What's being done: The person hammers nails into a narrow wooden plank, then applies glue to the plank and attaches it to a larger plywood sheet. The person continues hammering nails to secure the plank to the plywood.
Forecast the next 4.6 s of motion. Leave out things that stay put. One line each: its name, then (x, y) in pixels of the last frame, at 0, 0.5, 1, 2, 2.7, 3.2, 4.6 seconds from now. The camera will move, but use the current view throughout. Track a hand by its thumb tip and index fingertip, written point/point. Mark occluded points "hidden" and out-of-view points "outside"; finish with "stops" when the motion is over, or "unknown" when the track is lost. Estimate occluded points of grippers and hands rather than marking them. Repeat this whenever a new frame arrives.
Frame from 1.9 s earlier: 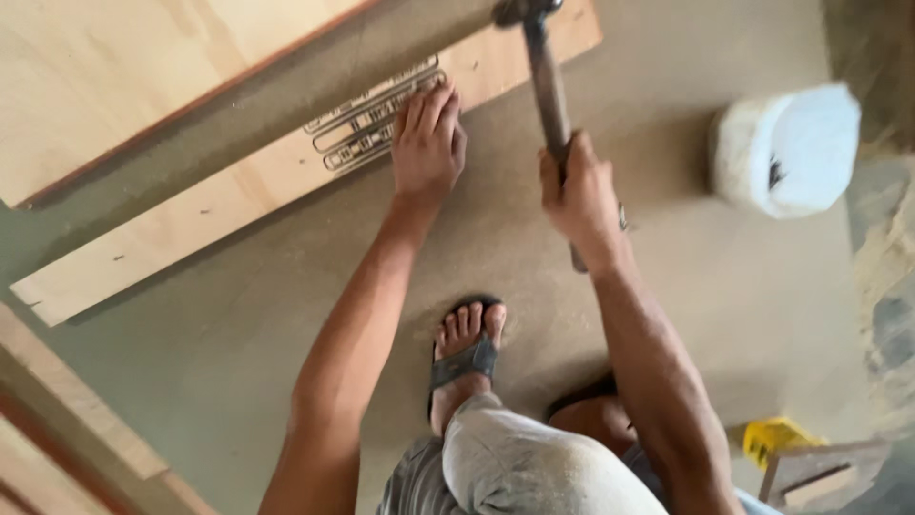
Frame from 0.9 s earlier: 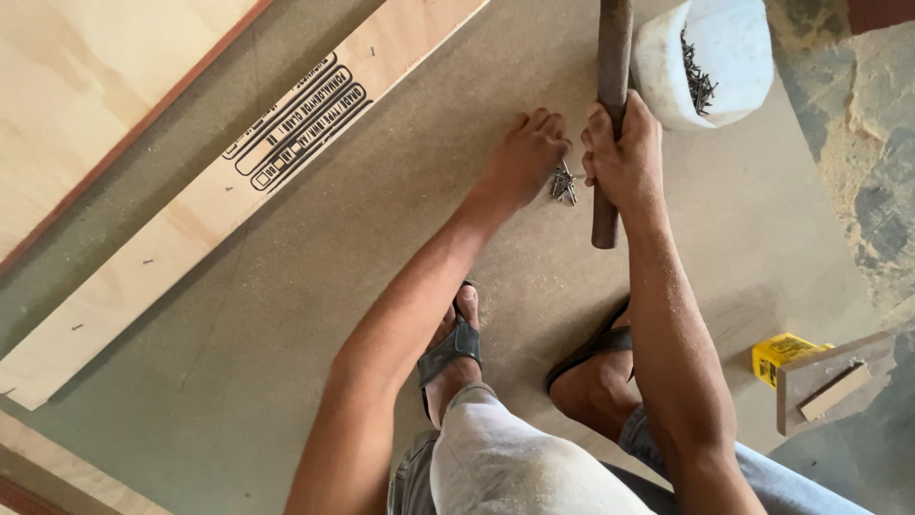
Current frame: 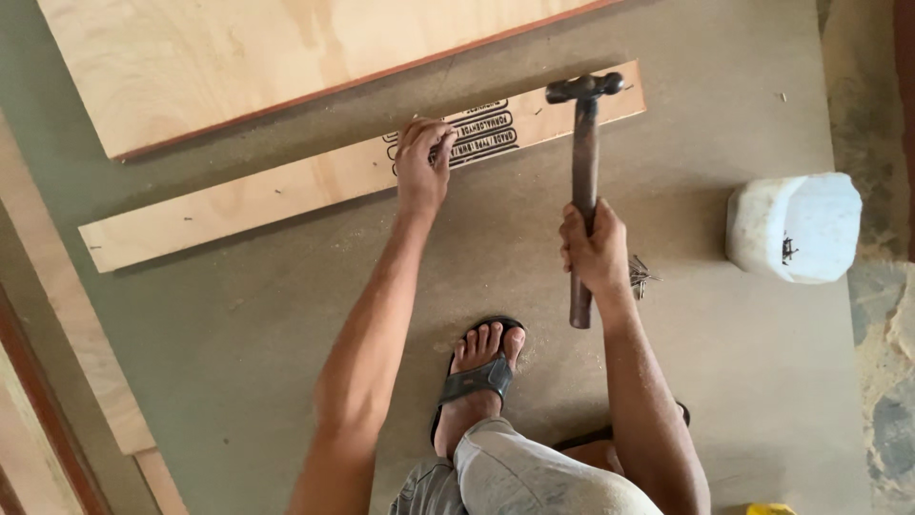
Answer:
ball-peen hammer: (583, 179) (539, 193) (514, 181) (606, 229) (512, 183) (703, 187) (749, 200)
white plastic nail container: (793, 229) (793, 229) (793, 229) (793, 229) (793, 229) (793, 229) (871, 195)
yellow glue tub: (769, 509) (769, 509) (769, 509) (769, 509) (769, 509) (769, 509) (758, 376)
brown wooden lid with block handle: outside outside outside outside outside outside (821, 423)
left hand: (454, 135)/(449, 130) (447, 134)/(442, 130) (445, 138)/(441, 135) (426, 166)/(425, 150) (416, 183)/(423, 153) (464, 178)/(447, 113) (867, 223)/(822, 188)
right hand: (568, 209)/(570, 218) (529, 222)/(536, 229) (514, 218)/(527, 215) (531, 239)/(536, 234) (507, 215)/(519, 211) (671, 225)/(701, 211) (814, 441)/(796, 445)

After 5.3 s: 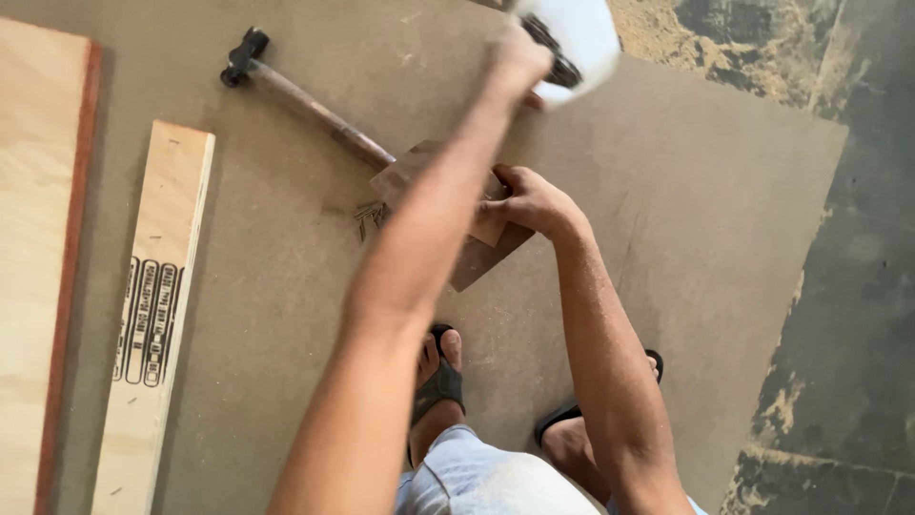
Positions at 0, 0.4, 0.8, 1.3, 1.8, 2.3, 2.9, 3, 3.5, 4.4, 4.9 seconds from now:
narrow plywood plank: (147, 343) (147, 343) (147, 343) (147, 343) (147, 343) (147, 343) (147, 343) (147, 343) (205, 466) (237, 436) (234, 437)
white plastic nail container: (565, 46) (628, 75) stops
brown wooden lid with block handle: (472, 217) (494, 205) (513, 242) (409, 303) (388, 218) (391, 197) (477, 97) (471, 95) (419, 136) stops
left hand: (536, 56)/(526, 22) (564, 11)/(552, 28) (307, 164)/(305, 167) (292, 341)/(303, 331) (336, 262)/(364, 249) (365, 229)/(388, 204) (316, 263)/(319, 246) (274, 290)/(253, 280) (252, 404)/(180, 384) (234, 373)/(219, 380) (248, 370)/(214, 373)
right hand: (472, 210)/(482, 183) (548, 138)/(537, 80) (522, 239)/(514, 199) (417, 318)/(397, 259) (389, 229)/(390, 169) (410, 260)/(387, 161) (490, 123)/(475, 77) (480, 134)/(488, 60) (388, 183)/(354, 129) (383, 250)/(372, 198) (400, 253)/(401, 202)

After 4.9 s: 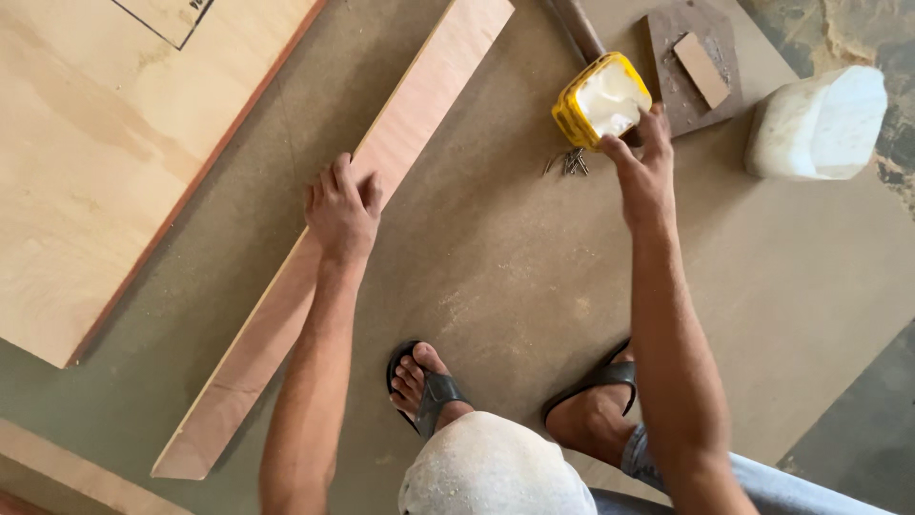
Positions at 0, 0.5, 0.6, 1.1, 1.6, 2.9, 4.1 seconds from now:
narrow plywood plank: (343, 226) (347, 236) (348, 235) (357, 236) (355, 239) (366, 221) (381, 213)
left hand: (376, 173)/(344, 156) (358, 172)/(343, 183) (356, 175)/(344, 187) (352, 175)/(346, 190) (353, 173)/(347, 186) (423, 190)/(362, 139) (422, 204)/(366, 162)
right hand: (602, 146)/(632, 99) (580, 168)/(577, 115) (530, 135)/(527, 70) (480, 34)/outside (451, 63)/(440, 4) (578, 156)/(617, 102) (534, 86)/(557, 16)

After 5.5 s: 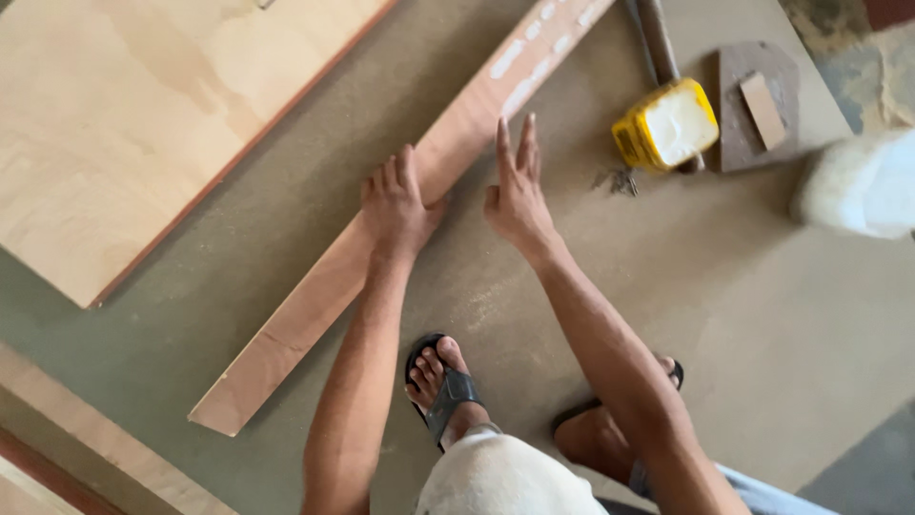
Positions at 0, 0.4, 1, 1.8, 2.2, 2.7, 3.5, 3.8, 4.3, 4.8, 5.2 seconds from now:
narrow plywood plank: (403, 200) (404, 201) (401, 198) (396, 184) (395, 189) (384, 204) (404, 155) (400, 157) (402, 157) (381, 170) (390, 167)
left hand: (442, 194)/(400, 145) (447, 188)/(409, 143) (444, 187)/(404, 142) (440, 189)/(397, 136) (439, 193)/(396, 135) (437, 188)/(397, 139) (430, 120)/(396, 110) (392, 154)/(372, 172) (377, 168)/(357, 182) (364, 167)/(349, 181) (365, 169)/(355, 183)
right hand: (511, 184)/(517, 115) (624, 179)/(677, 125) (584, 199)/(616, 144) (541, 79)/outside (487, 148)/(500, 71) (484, 193)/(478, 127) (623, 159)/(685, 104) (645, 159)/(691, 125) (521, 177)/(556, 126) (449, 85)/(480, 21) (415, 132)/(441, 70)

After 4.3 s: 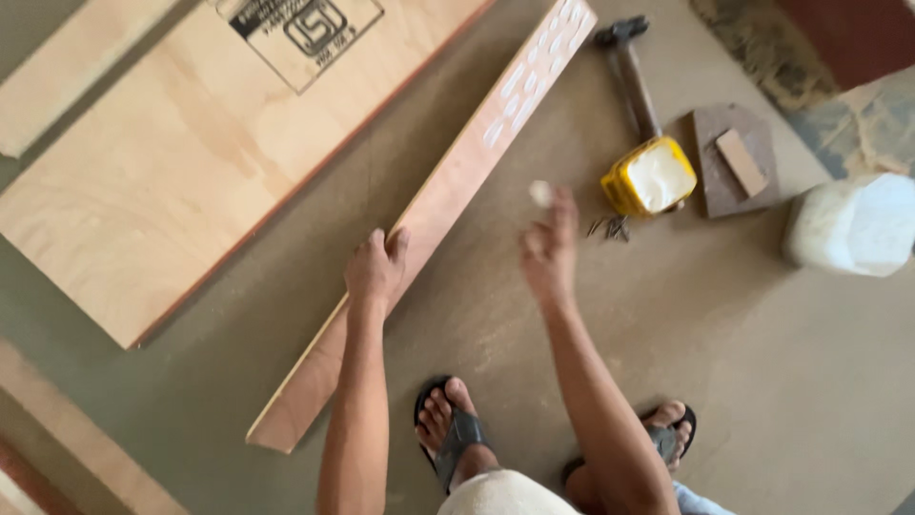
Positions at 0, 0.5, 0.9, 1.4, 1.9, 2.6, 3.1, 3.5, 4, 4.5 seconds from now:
narrow plywood plank: (426, 222) (408, 233) (415, 230) (424, 222) (420, 205) (421, 198) (426, 205) (420, 202) (421, 203) (424, 196)
left hand: (405, 232)/(386, 245) (393, 231)/(379, 244) (393, 233)/(383, 246) (358, 219)/(379, 222) (384, 209)/(385, 207) (396, 204)/(393, 202) (386, 210)/(386, 236) (384, 212)/(382, 237) (384, 213)/(380, 238) (398, 191)/(390, 217)
right hand: (532, 234)/(560, 190) (464, 161)/(490, 110) (437, 200)/(459, 149) (408, 237)/(434, 188) (578, 185)/(629, 141) (603, 227)/(635, 194) (496, 160)/(513, 109) (475, 172)/(492, 129) (426, 242)/(446, 193) (586, 195)/(624, 147)

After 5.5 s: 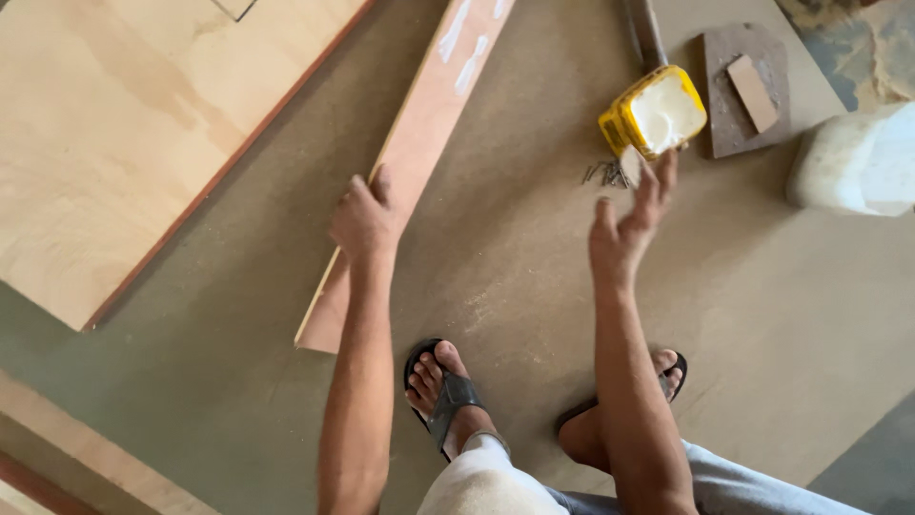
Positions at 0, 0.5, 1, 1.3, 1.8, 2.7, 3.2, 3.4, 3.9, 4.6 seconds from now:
narrow plywood plank: (426, 114) (435, 84) (426, 83) (420, 92) (448, 101) (504, 76) (506, 56) (498, 53) (493, 63) (487, 90)
left hand: (387, 167)/(370, 192) (390, 161)/(374, 189) (386, 159)/(373, 183) (384, 164)/(370, 188) (391, 187)/(369, 205) (456, 167)/(440, 187) (439, 160)/(444, 170) (441, 159)/(445, 166) (435, 157)/(440, 163) (425, 158)/(437, 185)
right hand: (603, 198)/(632, 151) (487, 18)/outside (456, 63)/(479, 8) (429, 123)/(451, 70) (550, 182)/(589, 131) (657, 205)/(681, 168) (516, 54)/outside (512, 48)/outside (483, 110)/(495, 48) (453, 203)/(468, 149)

